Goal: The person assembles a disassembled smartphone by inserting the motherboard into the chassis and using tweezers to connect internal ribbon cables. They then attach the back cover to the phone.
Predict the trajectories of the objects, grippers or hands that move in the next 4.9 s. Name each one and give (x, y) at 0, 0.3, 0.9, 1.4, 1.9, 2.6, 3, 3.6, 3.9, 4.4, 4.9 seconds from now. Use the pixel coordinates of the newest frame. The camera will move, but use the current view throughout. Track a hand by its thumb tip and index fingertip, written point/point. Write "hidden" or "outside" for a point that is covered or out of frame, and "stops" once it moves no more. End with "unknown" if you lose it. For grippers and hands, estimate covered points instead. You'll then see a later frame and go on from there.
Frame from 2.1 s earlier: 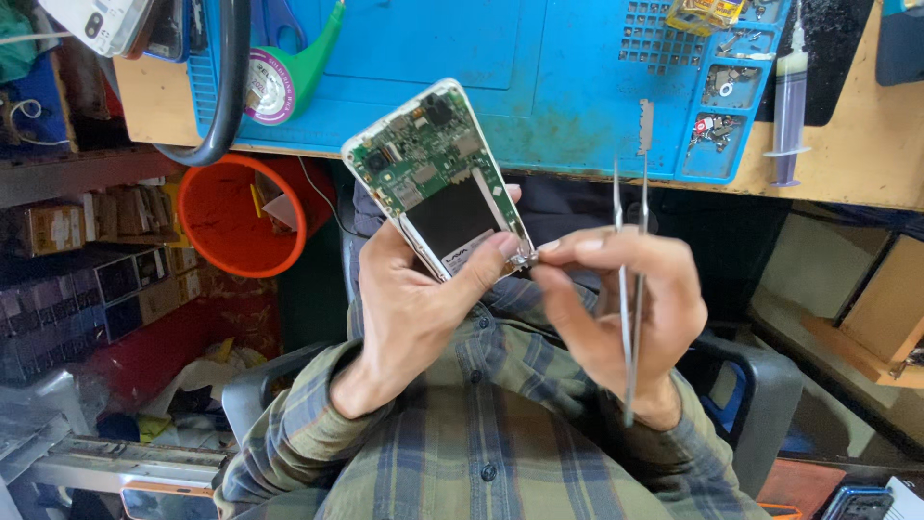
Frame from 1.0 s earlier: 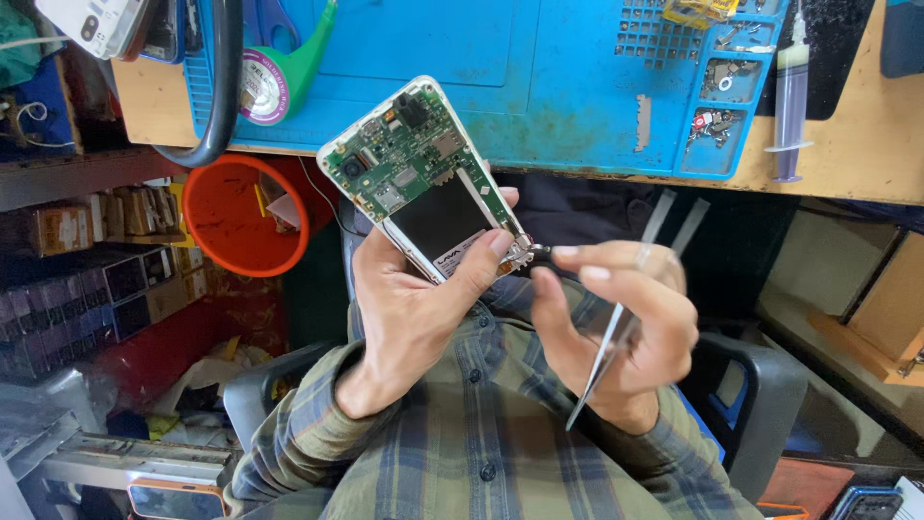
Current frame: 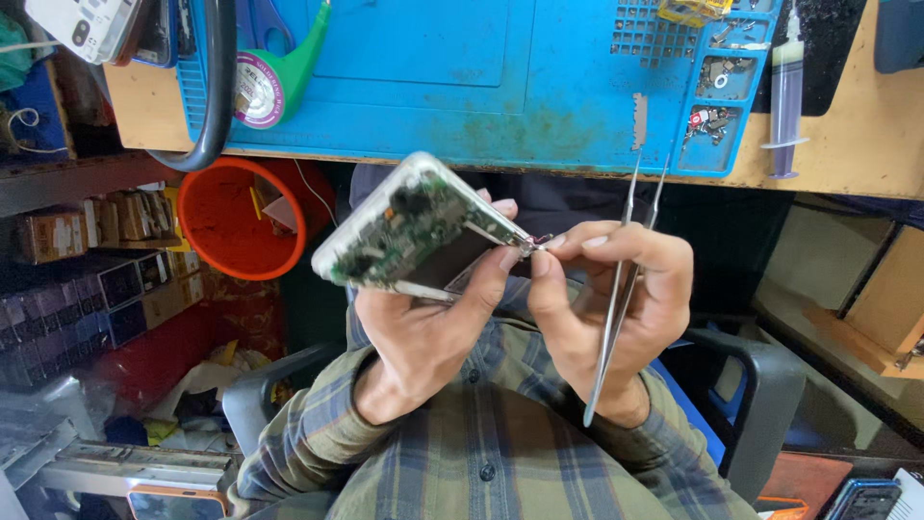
opened white smartphone with green motherboard: (423, 235) (419, 254) (415, 185) (412, 176) (415, 180) (410, 188) (414, 190) (425, 205) (428, 206) (435, 209) (430, 193)
metal tweezers: (621, 289) (616, 276) (614, 269) (624, 265) (622, 264) (590, 287) (613, 273) (587, 280) (580, 278) (582, 281) (612, 276)
left hand: (515, 250)/(492, 214) (512, 256)/(481, 220) (502, 246)/(496, 204) (501, 231)/(454, 183) (484, 229)/(438, 174) (481, 231)/(473, 181) (479, 235)/(440, 172) (490, 239)/(482, 190) (487, 231)/(492, 196) (498, 236)/(491, 198) (500, 221)/(463, 179)
right hand: (542, 258)/(602, 249) (535, 252)/(584, 238) (532, 247)/(575, 230) (545, 250)/(587, 230) (544, 248)/(590, 223) (518, 252)/(561, 249) (537, 248)/(582, 228) (514, 245)/(554, 243) (514, 251)/(558, 244) (517, 243)/(559, 242) (538, 245)/(582, 234)

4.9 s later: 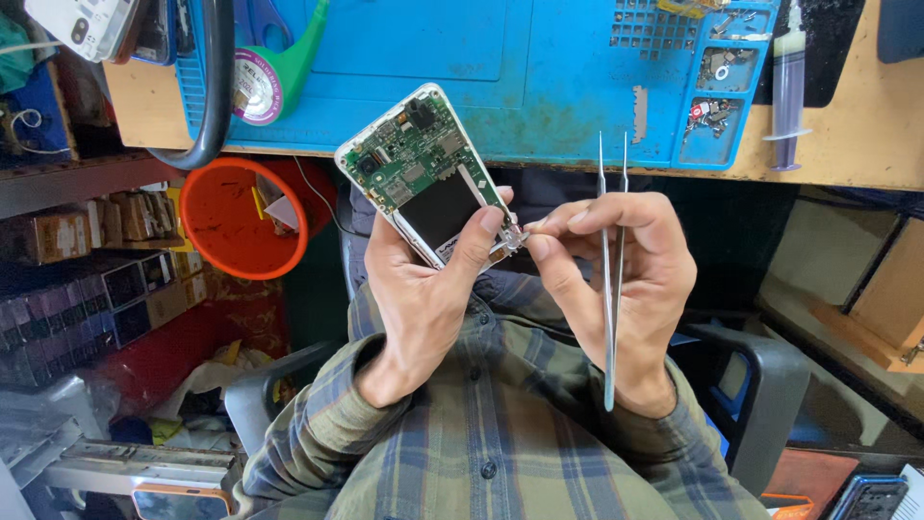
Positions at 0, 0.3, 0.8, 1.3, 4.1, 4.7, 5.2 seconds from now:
opened white smartphone with green motherboard: (429, 188) (447, 185) (436, 161) (547, 127) (558, 118) (501, 199) (476, 283)
metal tweezers: (612, 269) (593, 248) (599, 248) (703, 226) (755, 224) (802, 312) (725, 361)
left hand: (499, 215)/(462, 174) (500, 221)/(477, 183) (504, 207)/(465, 158) outside unknown
right hand: (538, 239)/(581, 227) (512, 222)/(557, 200) (518, 243)/(557, 199) (625, 216)/(663, 181) (659, 212)/(700, 187) (681, 273)/(749, 260) (621, 318)/(662, 334)

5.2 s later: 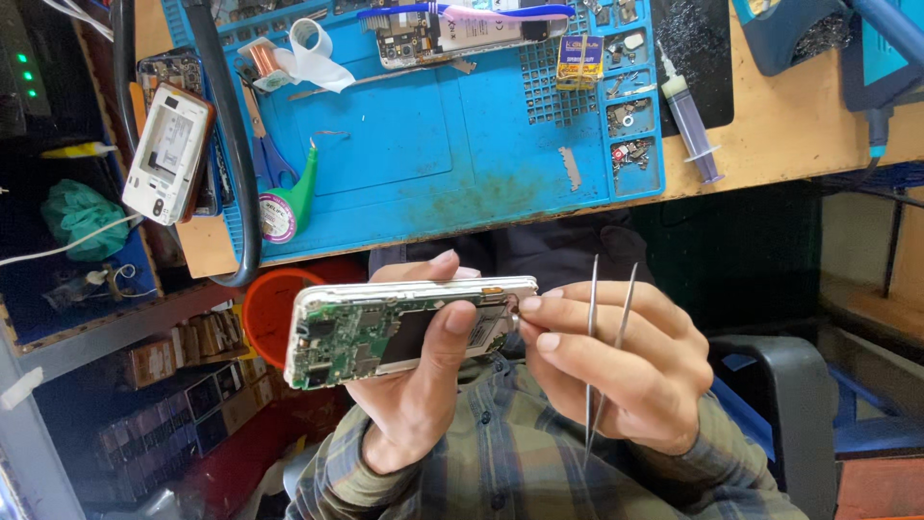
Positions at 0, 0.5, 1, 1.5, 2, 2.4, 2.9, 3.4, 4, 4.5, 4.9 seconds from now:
opened white smartphone with green motherboard: (411, 329) (410, 309) (410, 306) (398, 297) (406, 294) (408, 288) (398, 289) (397, 313) (396, 322) (402, 304) (417, 237)
metal tweezers: (605, 354) (635, 352) (607, 272) (619, 333) (595, 273) (604, 280) (622, 302) (581, 335) (554, 344) (600, 306) (601, 287)
left hand: (462, 305)/(445, 265) (450, 292)/(435, 255) (454, 291)/(435, 256) (440, 280)/(402, 254) (451, 280)/(428, 256) (451, 274)/(429, 251) (441, 273)/(414, 249) (450, 284)/(428, 264) (453, 285)/(428, 265) (454, 293)/(428, 268) (488, 305)/(430, 224)
right hand: (524, 336)/(551, 341) (543, 325)/(578, 324) (530, 294)/(549, 250) (519, 318)/(578, 312) (525, 312)/(545, 257) (536, 302)/(539, 256) (530, 304)/(579, 261) (504, 314)/(543, 309) (495, 324)/(516, 333) (509, 321)/(569, 281) (516, 290)/(563, 258)

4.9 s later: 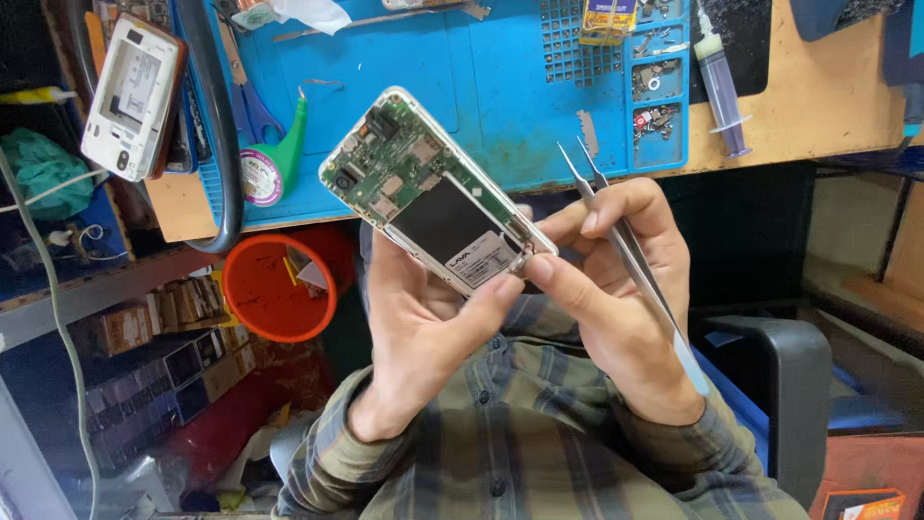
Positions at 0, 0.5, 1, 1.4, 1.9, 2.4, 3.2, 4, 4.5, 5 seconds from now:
opened white smartphone with green motherboard: (430, 205) (428, 203) (416, 198) (408, 207) (409, 210) (412, 204) (414, 199) (411, 197) (408, 205) (395, 210)
metal tweezers: (635, 267) (606, 246) (614, 276) (616, 278) (616, 278) (616, 275) (607, 270) (608, 283) (585, 289) (588, 303)
left hand: (510, 284)/(444, 191) (511, 284)/(449, 206) (511, 266)/(439, 198) (512, 270)/(431, 212) (516, 269)/(441, 211) (512, 271)/(424, 206) (510, 258)/(442, 205) (503, 253)/(445, 199) (502, 253)/(440, 202) (494, 251)/(422, 205)
right hand: (539, 268)/(593, 234) (532, 277)/(556, 233) (528, 286)/(568, 246) (538, 272)/(572, 248) (535, 267)/(572, 247) (534, 269)/(569, 240) (526, 261)/(562, 232) (527, 266)/(552, 233) (526, 249)/(531, 234) (519, 264)/(521, 251)

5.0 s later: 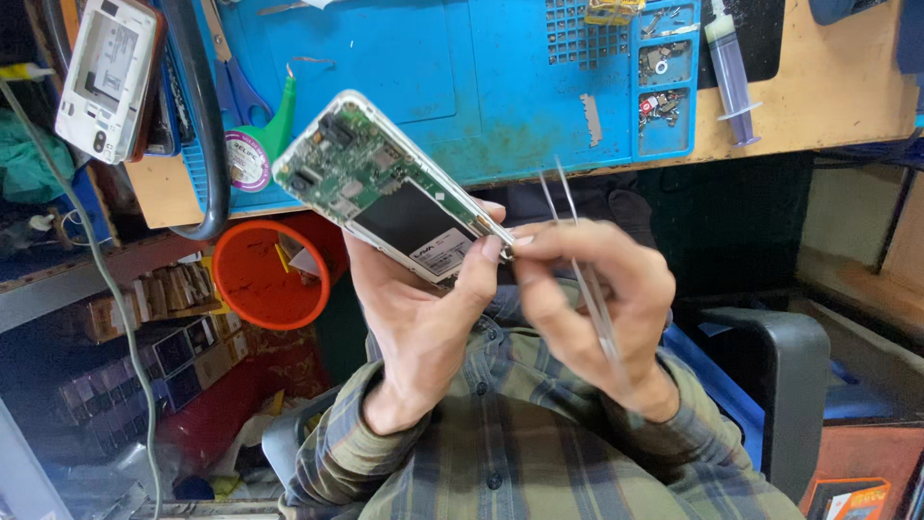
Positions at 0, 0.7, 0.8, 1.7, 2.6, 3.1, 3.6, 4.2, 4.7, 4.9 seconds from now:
opened white smartphone with green motherboard: (391, 196) (406, 180) (410, 175) (398, 221) (401, 224) (411, 223) (411, 215) (413, 223) (404, 203) (404, 203)
metal tweezers: (593, 296) (611, 241) (612, 240) (606, 291) (590, 282) (592, 287) (596, 277) (620, 248) (615, 239) (620, 265)
left hand: (496, 241)/(420, 191) (486, 239)/(431, 187) (482, 238)/(428, 182) (500, 240)/(459, 198) (498, 237)/(463, 203) (500, 241)/(471, 206) (505, 238)/(461, 192) (508, 240)/(478, 206) (496, 234)/(454, 193) (499, 232)/(463, 193)
right hand: (521, 254)/(524, 241) (527, 244)/(555, 227) (529, 243)/(552, 224) (518, 254)/(563, 259) (506, 260)/(537, 250) (517, 258)/(543, 263) (515, 264)/(547, 257) (534, 243)/(574, 219) (533, 249)/(566, 210) (530, 251)/(571, 224)

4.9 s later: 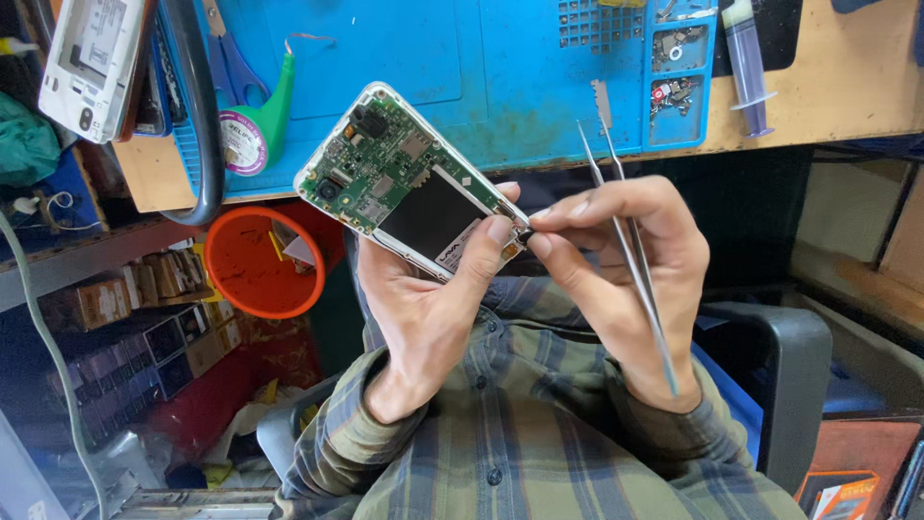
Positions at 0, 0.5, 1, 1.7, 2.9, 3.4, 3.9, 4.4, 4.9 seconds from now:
opened white smartphone with green motherboard: (411, 191) (414, 186) (358, 168) (388, 204) (409, 185) (408, 171) (435, 199) (425, 197) (427, 192)
metal tweezers: (634, 260) (615, 280) (634, 266) (633, 259) (616, 238) (609, 233) (630, 237) (610, 282) (643, 252)
left hand: (510, 224)/(473, 182) (511, 225)/(442, 181) (473, 206)/(370, 138) (503, 230)/(468, 184) (502, 232)/(451, 183) (489, 223)/(443, 169) (501, 250)/(457, 199) (494, 234)/(455, 200) (499, 250)/(459, 204)
right hand: (541, 244)/(584, 216) (541, 258)/(578, 260) (584, 221)/(599, 212) (533, 232)/(586, 208) (523, 244)/(558, 206) (518, 240)/(551, 203) (536, 239)/(575, 204) (539, 241)/(566, 239) (558, 235)/(596, 212)

